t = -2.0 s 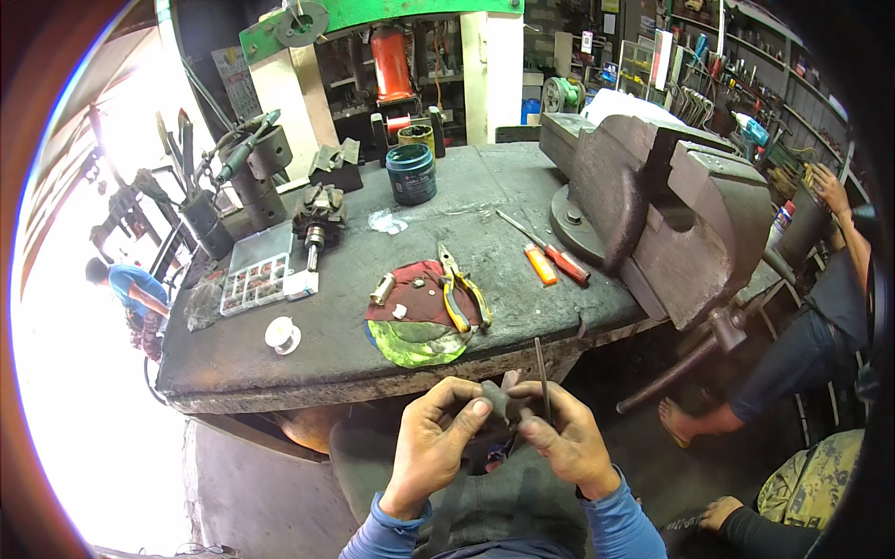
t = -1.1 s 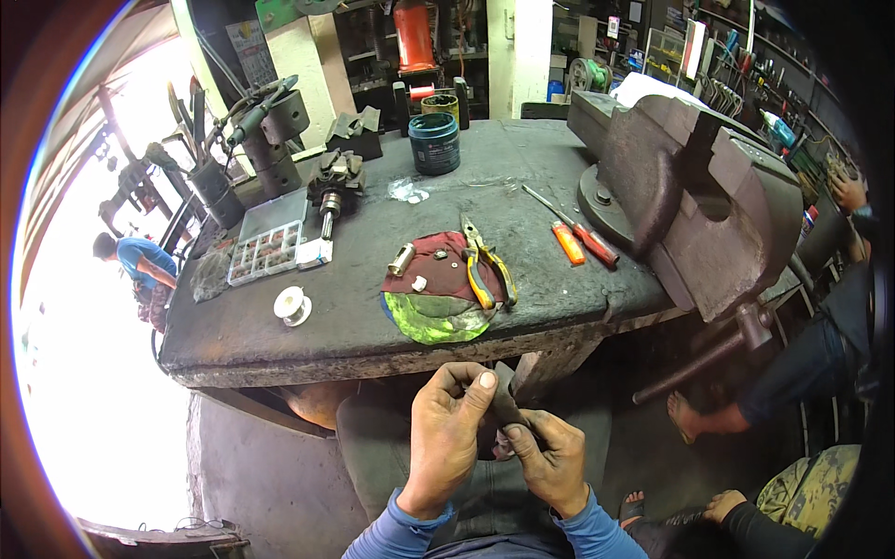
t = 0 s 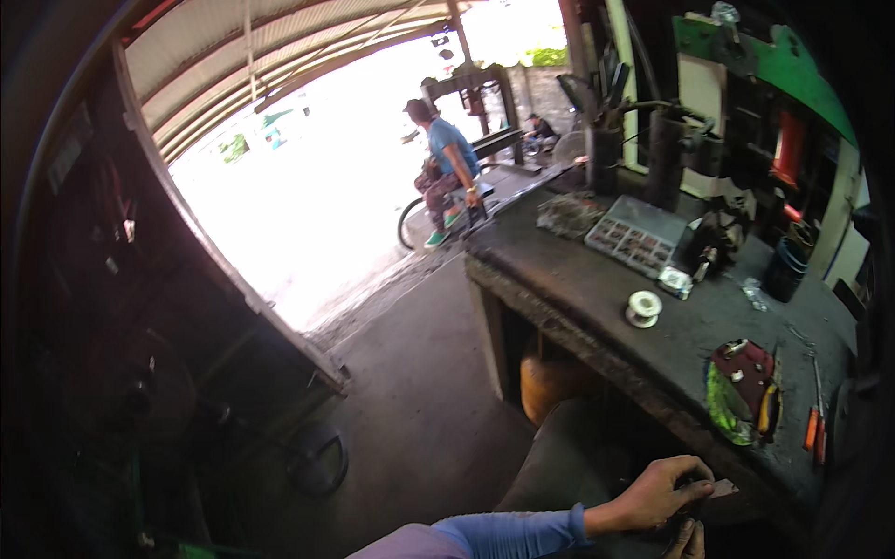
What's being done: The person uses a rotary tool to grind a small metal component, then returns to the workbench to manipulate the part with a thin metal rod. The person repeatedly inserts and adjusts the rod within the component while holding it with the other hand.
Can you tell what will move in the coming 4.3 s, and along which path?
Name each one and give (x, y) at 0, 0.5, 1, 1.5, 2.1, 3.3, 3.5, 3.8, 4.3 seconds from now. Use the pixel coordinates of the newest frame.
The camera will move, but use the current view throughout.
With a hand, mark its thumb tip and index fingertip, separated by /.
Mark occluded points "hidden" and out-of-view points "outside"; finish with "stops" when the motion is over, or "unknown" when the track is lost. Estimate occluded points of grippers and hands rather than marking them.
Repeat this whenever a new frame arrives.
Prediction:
small metal component: hidden hidden hidden (685, 494) (676, 505) (666, 531) (658, 535) (650, 547) hidden
dark strip of sandpaper: (716, 492) (715, 496) (715, 495) (656, 525) (799, 524) (813, 397) stops
left hand: (706, 489)/(704, 480) (709, 476)/(703, 476) (707, 494)/(699, 490) (687, 491)/(690, 484) (680, 527)/(694, 480) (671, 543)/(699, 493) outside/(691, 517) outside/(688, 534) (673, 483)/(669, 495)
right hand: (685, 520)/(679, 519) (684, 509)/(696, 496) (686, 517)/(684, 511) (666, 520)/(684, 496) unknown

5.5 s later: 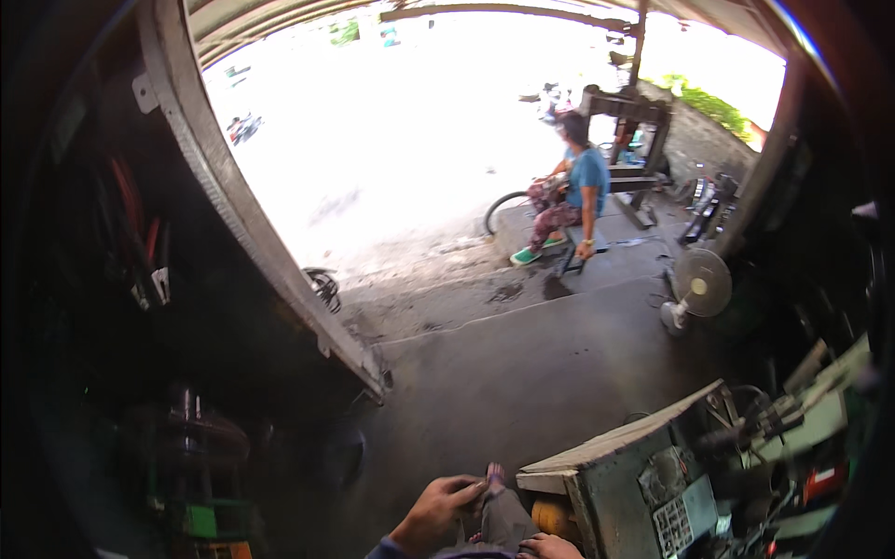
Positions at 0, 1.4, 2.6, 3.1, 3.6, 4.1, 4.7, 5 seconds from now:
corded rotary grinding tool: hidden (238, 255) (250, 247) stops
left hand: (479, 488)/(488, 485) (338, 284)/(340, 287) (254, 272)/(254, 273) (257, 285)/(258, 285) (256, 278)/(257, 279) stops
right hand: (520, 556)/(521, 541) (277, 257)/(278, 259) (260, 256)/(262, 264) (263, 260)/(270, 271) (264, 256)/(265, 267) stops

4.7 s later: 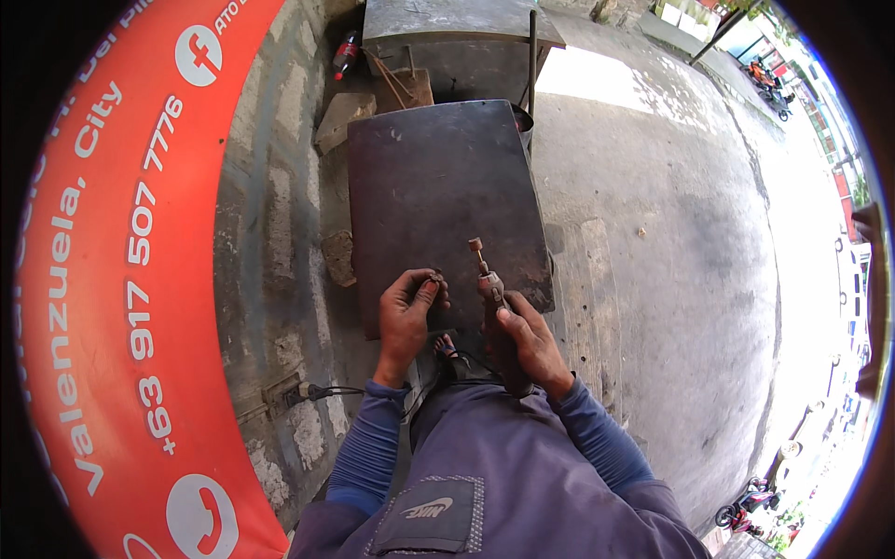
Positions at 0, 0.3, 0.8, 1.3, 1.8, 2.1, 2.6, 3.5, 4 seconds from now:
corded rotary grinding tool: (498, 314) (498, 313) (479, 322) stops
right hand: (498, 313)/(488, 296) (491, 315)/(487, 298) (476, 349)/(483, 301) (470, 347)/(479, 300) (466, 346)/(474, 300) (463, 344)/(472, 297) (465, 344)/(474, 297) stops

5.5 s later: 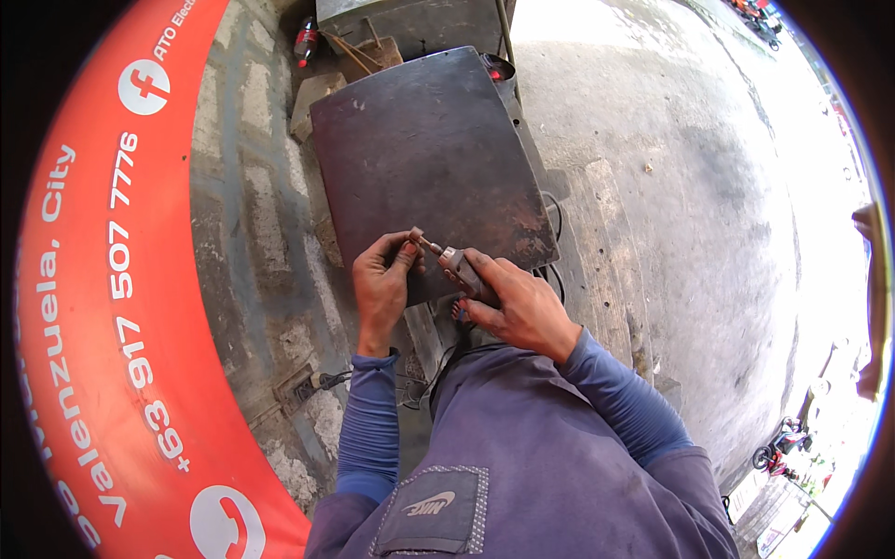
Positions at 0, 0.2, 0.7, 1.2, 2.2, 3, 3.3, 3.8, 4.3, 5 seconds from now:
small metal component: (414, 239) (417, 238) (415, 238) (406, 240) (406, 250) (409, 269) (415, 267) (418, 267) (419, 262) (428, 258)
corded rotary grinding tool: (470, 275) (490, 279) (470, 276) (461, 275) (531, 282) (499, 321) (497, 322) (496, 314) (495, 308) (502, 304)
left hand: (413, 240)/(419, 234) (413, 240)/(420, 235) (414, 239)/(420, 234) (408, 241)/(412, 240) (406, 258)/(398, 241) (409, 275)/(400, 257) (418, 272)/(410, 253) (423, 271)/(417, 255) (426, 264)/(420, 250) (433, 263)/(427, 244)
right hand: (470, 307)/(472, 252) (484, 309)/(488, 253) (470, 304)/(473, 249) (462, 307)/(464, 252) (516, 310)/(526, 248) (495, 361)/(490, 275) (495, 360)/(488, 275) (499, 354)/(492, 274) (498, 346)/(491, 265) (503, 341)/(501, 263)

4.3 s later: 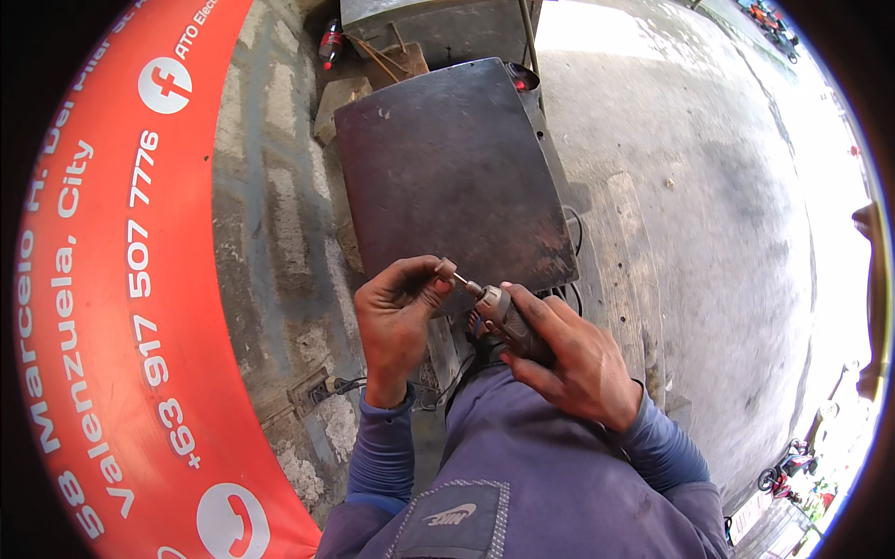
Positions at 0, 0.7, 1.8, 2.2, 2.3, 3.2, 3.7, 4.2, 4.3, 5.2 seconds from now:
small metal component: (442, 275) (451, 271) (442, 267) (450, 267) (448, 265) (445, 275) (448, 294) (387, 291) (385, 317) (386, 532)
corded rotary grinding tool: (515, 324) (529, 321) (542, 320) (531, 310) (525, 305) (567, 316) (555, 319) (527, 199) (477, 191) (593, 256)
left hand: (449, 278)/(443, 263) (456, 276)/(451, 257) (442, 271)/(437, 254) (453, 268)/(450, 252) (453, 269)/(449, 251) (446, 278)/(438, 263) (451, 290)/(442, 274) (376, 293)/(375, 284) (376, 300)/(378, 290) (388, 400)/(397, 396)
right hand: (515, 362)/(513, 282) (521, 357)/(523, 280) (533, 359)/(537, 281) (522, 353)/(523, 274) (518, 350)/(519, 270) (559, 322)/(550, 298) (555, 315)/(546, 298) (435, 259)/(460, 194) (424, 235)/(447, 179) (426, 253)/(448, 192)

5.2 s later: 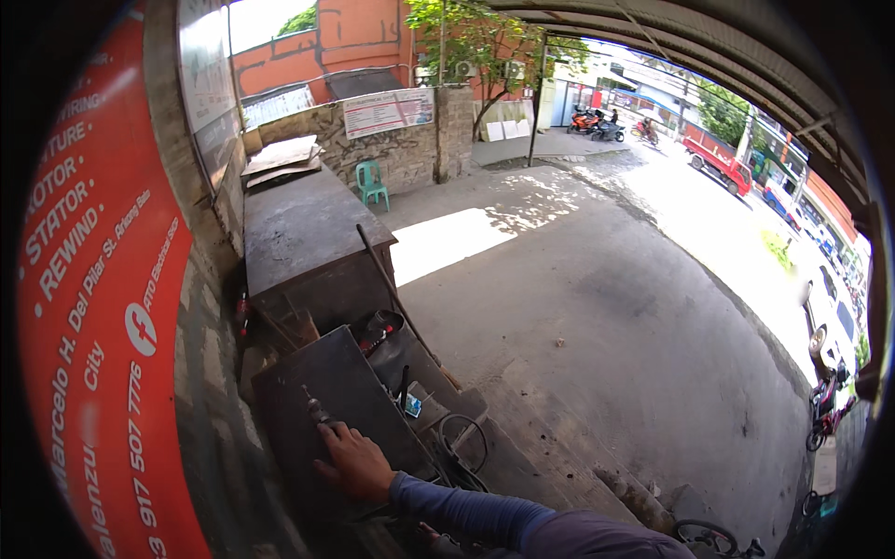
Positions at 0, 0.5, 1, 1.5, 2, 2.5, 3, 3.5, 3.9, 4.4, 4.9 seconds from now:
corded rotary grinding tool: (329, 426) outside hidden hidden hidden hidden hidden hidden hidden hidden hidden
right hand: (320, 467)/(324, 428) outside unknown

